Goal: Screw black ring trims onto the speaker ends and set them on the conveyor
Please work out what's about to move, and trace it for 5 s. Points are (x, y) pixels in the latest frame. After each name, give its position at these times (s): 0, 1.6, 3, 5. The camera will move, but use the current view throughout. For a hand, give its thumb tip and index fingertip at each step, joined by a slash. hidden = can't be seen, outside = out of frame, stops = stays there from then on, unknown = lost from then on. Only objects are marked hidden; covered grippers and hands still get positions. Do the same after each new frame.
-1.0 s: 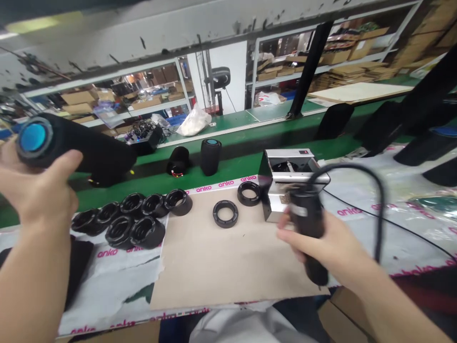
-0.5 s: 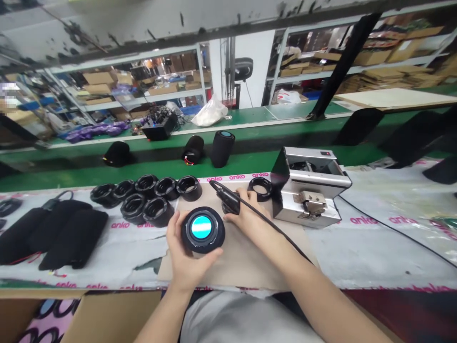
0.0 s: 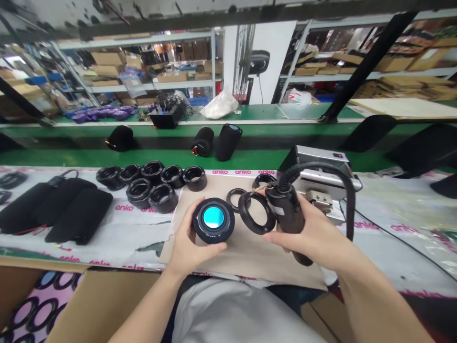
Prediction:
black corded electric screwdriver: (290, 219) hidden outside outside
black cylindrical speaker with blue end: (214, 223) (251, 230) (280, 230) (283, 225)
black ring trim: (257, 212) (254, 228) (290, 228) (292, 223)
left hand: (224, 243)/(202, 199) (268, 254)/(232, 200) (291, 246)/(278, 204) (299, 243)/(279, 200)

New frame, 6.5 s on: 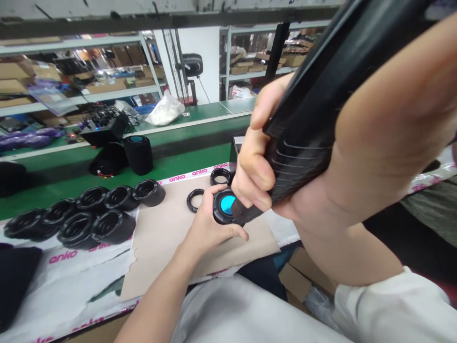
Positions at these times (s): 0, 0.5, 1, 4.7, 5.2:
black cylindrical speaker with blue end: (228, 208) (227, 218) (229, 210) (155, 156) (155, 156)
black cylindrical speaker with blue end: (139, 153) (139, 153) (139, 153) (139, 153) (106, 130)
left hand: (253, 235)/(224, 187) (249, 223)/(232, 196) (249, 228)/(223, 189) unknown

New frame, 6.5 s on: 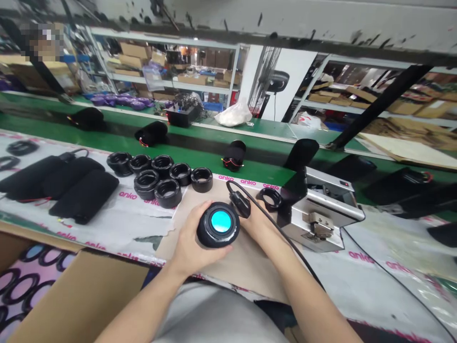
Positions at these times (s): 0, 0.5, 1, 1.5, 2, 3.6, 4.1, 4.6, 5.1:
black corded electric screwdriver: (240, 202) (250, 223) (269, 218) (275, 220) hidden (366, 230) outside (318, 250) (322, 255)
black cylindrical speaker with blue end: (218, 225) (208, 224) (215, 228) (231, 233) (233, 236) (224, 241) (251, 238) (265, 237) (268, 241)
black ring trim: (235, 206) (230, 203) (241, 217) (234, 231) (237, 234) (230, 240) (263, 238) (272, 237) (274, 240)
left hand: (227, 242)/(212, 201) (218, 246)/(184, 201) (232, 255)/(216, 204) (248, 266)/(226, 201) (253, 269)/(221, 198) (246, 266)/(231, 214) (282, 262)/(259, 213) (291, 288)/(255, 200) (254, 235)/(264, 214)
right hand: (233, 216)/(239, 199) (227, 216)/(234, 206) (244, 237)/(241, 205) (250, 247)/(239, 198) unknown

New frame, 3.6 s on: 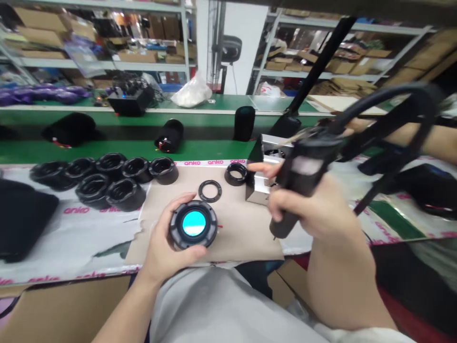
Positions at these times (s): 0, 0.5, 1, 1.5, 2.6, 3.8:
black corded electric screwdriver: (298, 181) (414, 149) (270, 210) (273, 213) (281, 209) (387, 145)
black cylindrical speaker with blue end: (193, 227) (228, 215) (233, 210) (231, 214) (234, 213) (236, 211)
black ring trim: (193, 225) (228, 213) (234, 209) stops
left hand: (209, 245)/(191, 199) (242, 230)/(220, 190) (248, 252)/(215, 178) (216, 213)/(225, 190) (256, 241)/(234, 188) (251, 237)/(231, 191)
right hand: (266, 194)/(268, 176) (407, 124)/(365, 144) (240, 237)/(240, 194) (237, 227)/(243, 193) (253, 221)/(256, 189) (351, 135)/(331, 162)

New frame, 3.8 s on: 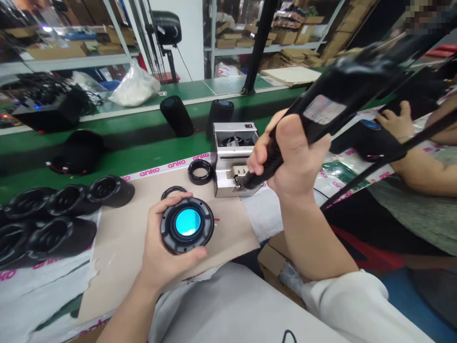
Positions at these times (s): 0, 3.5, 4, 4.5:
black cylindrical speaker with blue end: (187, 226) (198, 214) (199, 222) (199, 215)
black ring trim: (187, 224) (198, 212) (199, 221) (199, 213)
left hand: (209, 249)/(179, 202) (226, 251)/(196, 189) (226, 236)/(205, 204) (221, 241)/(193, 190)

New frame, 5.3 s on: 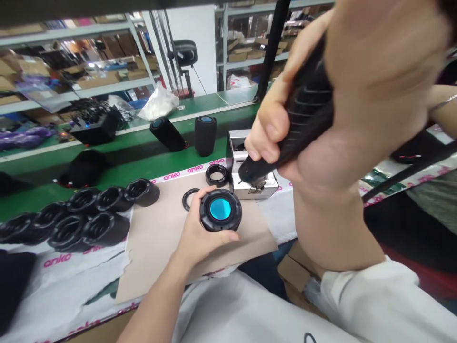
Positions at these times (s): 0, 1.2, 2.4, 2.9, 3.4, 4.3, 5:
black corded electric screwdriver: (307, 105) hidden hidden hidden hidden (185, 195) (213, 187)
black cylindrical speaker with blue end: (220, 212) (219, 212) (196, 208) (104, 156) (94, 158) (51, 165) (51, 165)
black cylindrical speaker with blue end: (168, 134) (168, 134) (168, 134) (168, 134) (142, 126) (149, 236) (168, 240)
black ring trim: (221, 210) (221, 210) (203, 201) (103, 144) hidden hidden hidden
left hand: (240, 232)/(213, 189) (244, 232)/(216, 186) (214, 240)/(188, 188) (114, 122)/(110, 120) (145, 114)/(134, 109) (163, 248)/(112, 223) (181, 267)/(153, 211)

